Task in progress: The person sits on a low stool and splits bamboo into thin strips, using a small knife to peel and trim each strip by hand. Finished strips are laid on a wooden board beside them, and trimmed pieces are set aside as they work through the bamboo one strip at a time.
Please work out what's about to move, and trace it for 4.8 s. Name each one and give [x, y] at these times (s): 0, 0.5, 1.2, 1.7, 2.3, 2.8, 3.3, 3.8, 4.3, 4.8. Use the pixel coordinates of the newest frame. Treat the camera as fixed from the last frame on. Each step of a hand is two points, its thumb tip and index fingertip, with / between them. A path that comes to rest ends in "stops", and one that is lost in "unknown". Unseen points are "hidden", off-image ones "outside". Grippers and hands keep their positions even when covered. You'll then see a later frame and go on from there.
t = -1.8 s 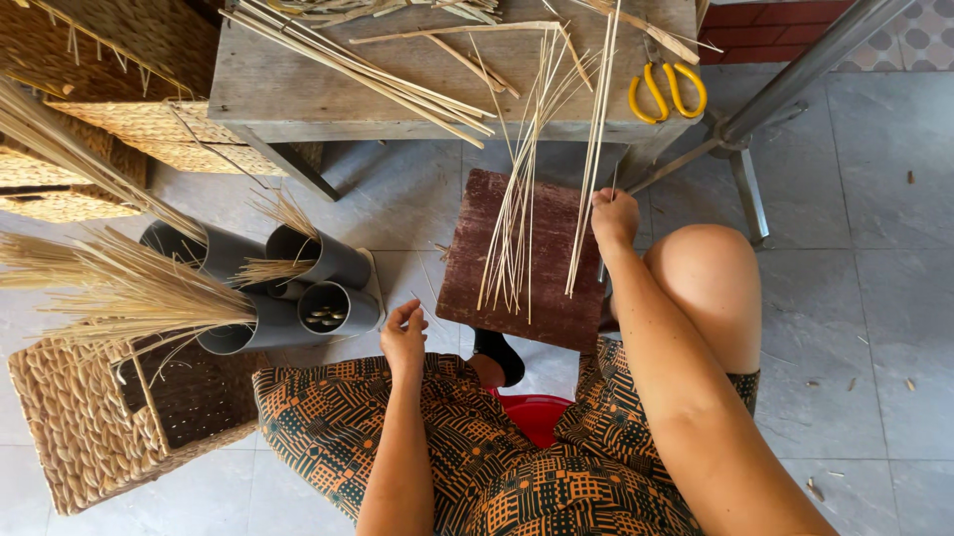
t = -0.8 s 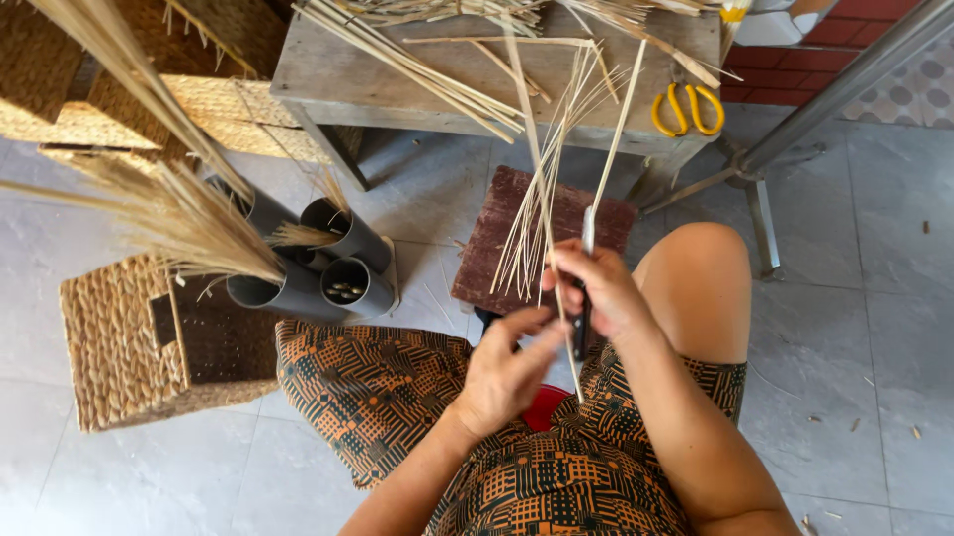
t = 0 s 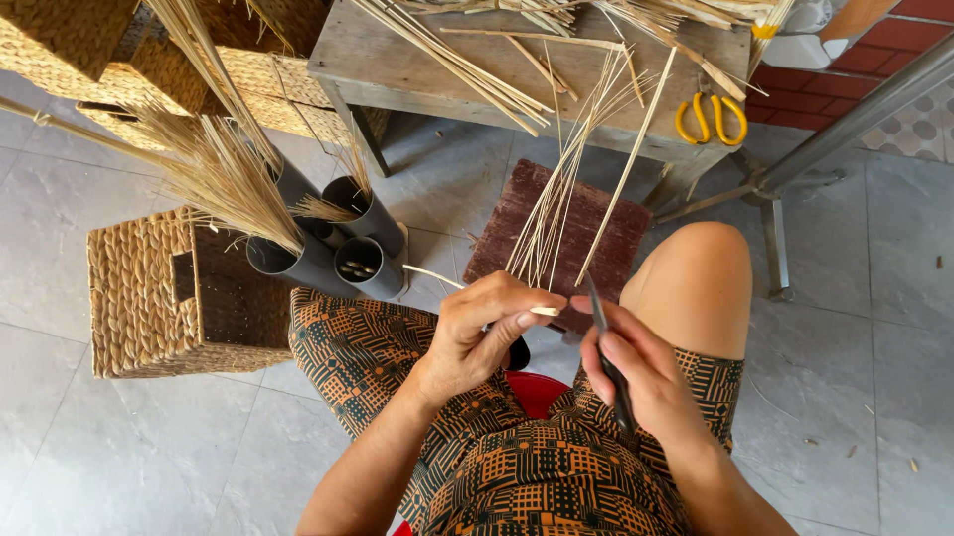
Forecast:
small black-handled knife: [608, 354] [582, 383] [581, 399] [578, 400] [581, 401] [583, 400] [584, 402] [584, 391] [585, 382] [597, 369]
long bamboo strip: [484, 295] [481, 304] [478, 294] [473, 299] [470, 302] [470, 302] [456, 310] stops
left hand: [538, 318]/[552, 303] [535, 336]/[547, 321] [526, 356]/[536, 344] [524, 355]/[534, 346] [524, 357]/[534, 345] [527, 355]/[533, 346] [535, 366]/[538, 361] [540, 364]/[544, 361] [547, 361]/[552, 353] [555, 351]/[559, 334]
right hand: [610, 340]/[581, 306] [594, 376]/[555, 321] [588, 396]/[547, 343] [589, 399]/[545, 346] [588, 397]/[547, 345] [589, 397]/[548, 345] [598, 398]/[561, 366] [599, 388]/[570, 366] [601, 372]/[577, 359] [609, 362]/[580, 343]

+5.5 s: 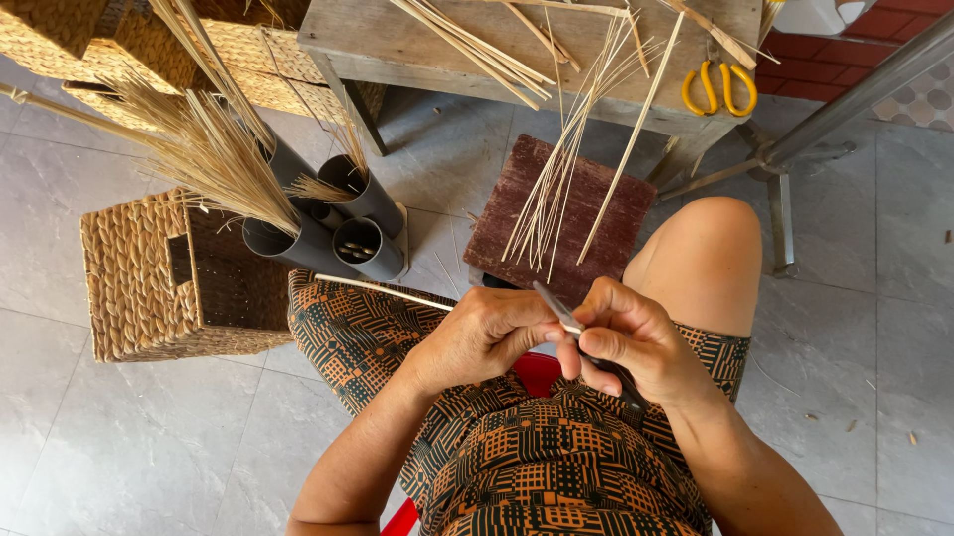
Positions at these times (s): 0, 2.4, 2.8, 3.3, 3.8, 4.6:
small black-handled knife: [587, 341] [645, 302] [653, 328] [624, 334] [629, 329] [601, 322]
long bamboo strip: [455, 310] [516, 263] [511, 301] [503, 310] [513, 295] [507, 309]
left hand: [562, 333]/[565, 327] [733, 491]/[774, 469] [575, 313]/[580, 298] [561, 323]/[559, 324] [565, 316]/[562, 308] [572, 320]/[572, 314]
right hand: [590, 332]/[579, 330] [664, 307]/[644, 291] [680, 327]/[644, 306] [644, 334]/[616, 325] [653, 324]/[618, 318] [613, 317]/[588, 317]

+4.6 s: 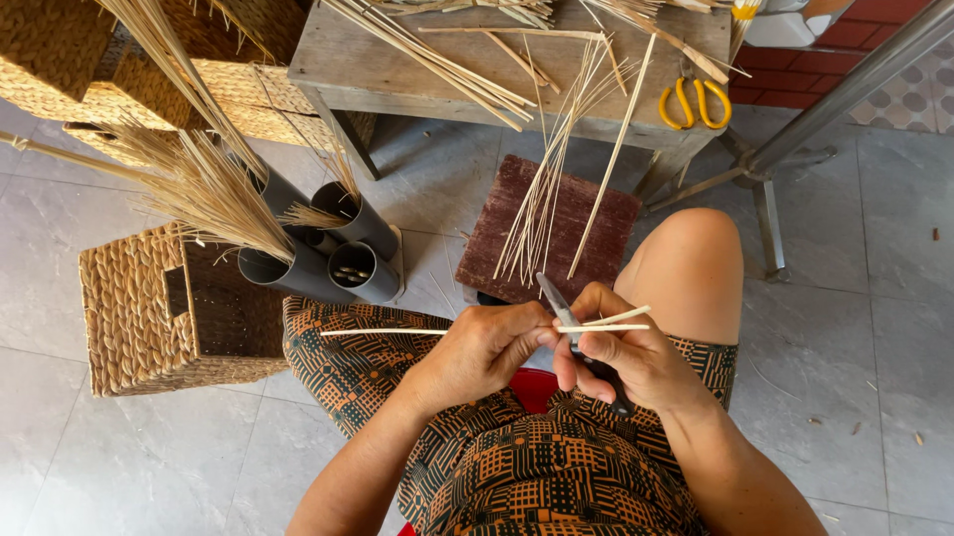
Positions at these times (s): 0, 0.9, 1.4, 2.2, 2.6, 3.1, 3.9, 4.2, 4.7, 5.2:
small black-handled knife: [580, 339] [564, 319] [548, 297] [596, 234] [649, 173] [710, 179] [591, 271] [608, 245] [617, 241] [537, 342]
long bamboo strip: [489, 331] [563, 267] [561, 239] [557, 266] [556, 311] [551, 324] [480, 220] [478, 243] [449, 253] [481, 289]
split bamboo strip: hidden hidden hidden hidden hidden hidden [601, 173] [619, 161] [599, 162] [599, 162]
left hand: [551, 339]/[552, 333] [505, 332]/[502, 332] [525, 344]/[524, 374] [543, 301]/[563, 309] [543, 336]/[557, 347] [512, 371]/[526, 381] [486, 264]/[494, 251] [489, 283]/[495, 272] [468, 277]/[473, 270] [477, 272]/[485, 290]
right hand: [590, 334]/[568, 335] [569, 332]/[576, 300] [537, 317]/[559, 228] [586, 246]/[606, 179] [633, 188]/[667, 125] [698, 137]/[712, 106] [574, 248]/[571, 257] [592, 215]/[593, 227] [597, 213]/[600, 207] [522, 344]/[512, 335]

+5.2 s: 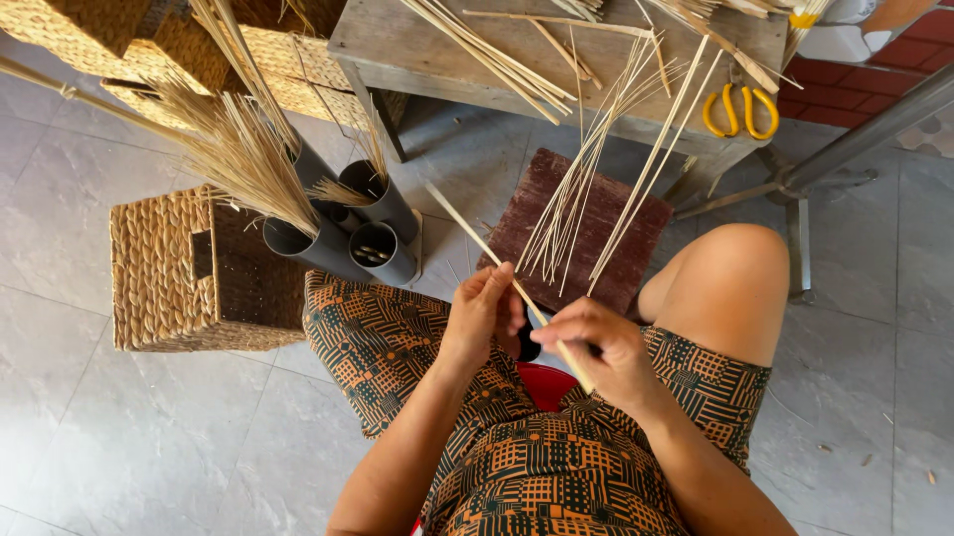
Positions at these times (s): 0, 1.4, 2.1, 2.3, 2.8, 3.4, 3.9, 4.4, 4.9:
small black-handled knife: [566, 342] [604, 381] [605, 386] [605, 387] [608, 387] [612, 390] [611, 390] [611, 387] [614, 375]
long bamboo strip: [511, 283] [471, 290] [471, 282] [471, 282] [472, 282] [485, 289] [477, 287] [482, 296] [479, 301]
left hand: [507, 264]/[513, 283] [554, 327]/[553, 315] [554, 331]/[553, 319] [554, 334]/[553, 321] [560, 341]/[556, 331] [564, 342]/[562, 332] [563, 342]/[559, 332] [573, 354]/[566, 343] [575, 343]/[570, 330]
right hand: [550, 343]/[542, 332] [617, 365]/[573, 321] [617, 369]/[573, 328] [617, 373]/[574, 332] [618, 378]/[580, 343] [625, 381]/[583, 344] [621, 380]/[582, 346] [625, 379]/[596, 354] [629, 369]/[600, 339]

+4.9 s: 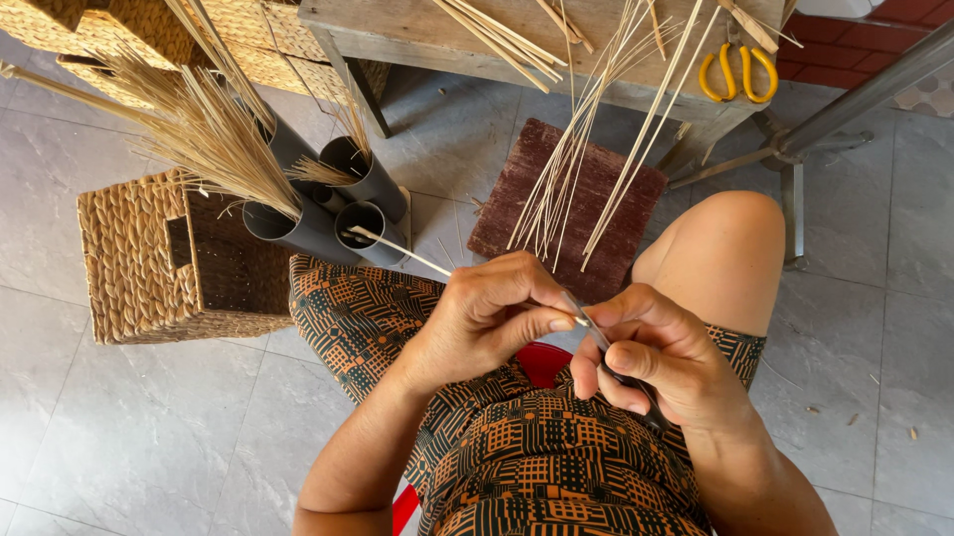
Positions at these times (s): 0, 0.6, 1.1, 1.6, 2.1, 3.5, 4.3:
small black-handled knife: [610, 353] [604, 339] [591, 340] [586, 311] [618, 260] [632, 211] [696, 162]
long bamboo strip: [467, 281] [473, 275] [477, 245] [612, 156] [619, 203] [601, 235] [592, 292]
left hand: [568, 321]/[563, 309] [563, 312]/[558, 300] [561, 314]/[556, 291] [554, 328]/[533, 339] [552, 361]/[525, 372] [572, 307]/[574, 330] [558, 357]/[556, 380]
right hand: [624, 347]/[594, 317] [612, 327]/[587, 305] [597, 340]/[576, 315] [564, 325]/[586, 268] [603, 265]/[615, 216] [618, 219]/[629, 176] [684, 169]/[696, 129]

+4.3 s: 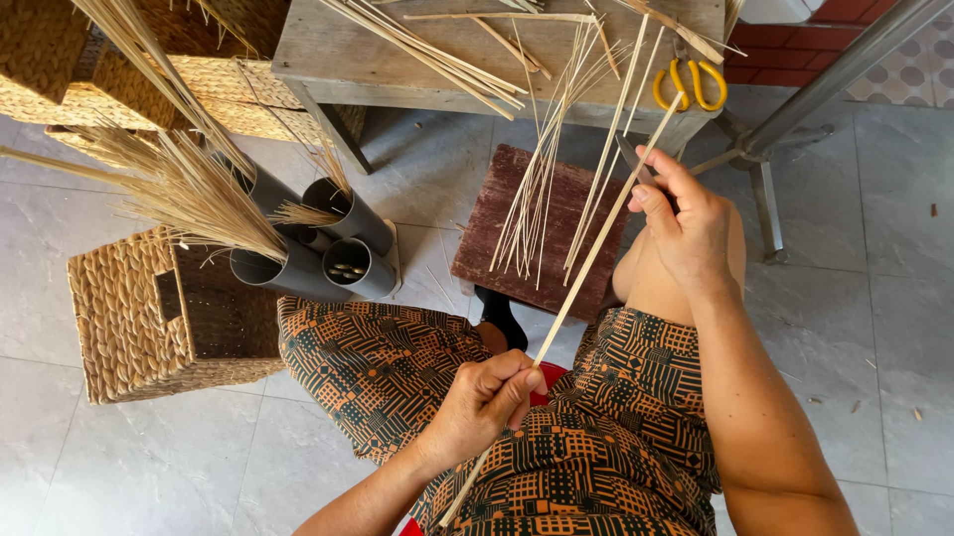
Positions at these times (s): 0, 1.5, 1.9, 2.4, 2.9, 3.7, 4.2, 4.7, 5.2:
small black-handled knife: [648, 179] [736, 345] [773, 126] [677, 182] [570, 243] [573, 247] [572, 241] [585, 235] [642, 200]
long bamboo strip: [565, 310] [463, 275] [468, 276] [505, 243] [532, 220] [538, 206] [537, 215] [518, 193] [513, 159]
thin split bamboo strip: hidden hidden hidden hidden hidden [545, 196] [543, 200] [573, 201] [621, 164]
left hand: [539, 376]/[540, 398] [465, 317]/[480, 321] [471, 326]/[483, 328] [509, 300]/[524, 300] [517, 283]/[533, 273] [518, 278]/[525, 273] [519, 275]/[536, 275] [523, 257]/[532, 255] [513, 198]/[517, 190]
right hand: [638, 186]/[644, 149] [713, 347]/[727, 336] [750, 134]/[767, 138] [594, 207]/[581, 204] [539, 229]/[533, 240] [536, 231]/[534, 240] [549, 223]/[541, 240] [562, 217]/[561, 222] [622, 175]/[612, 172]

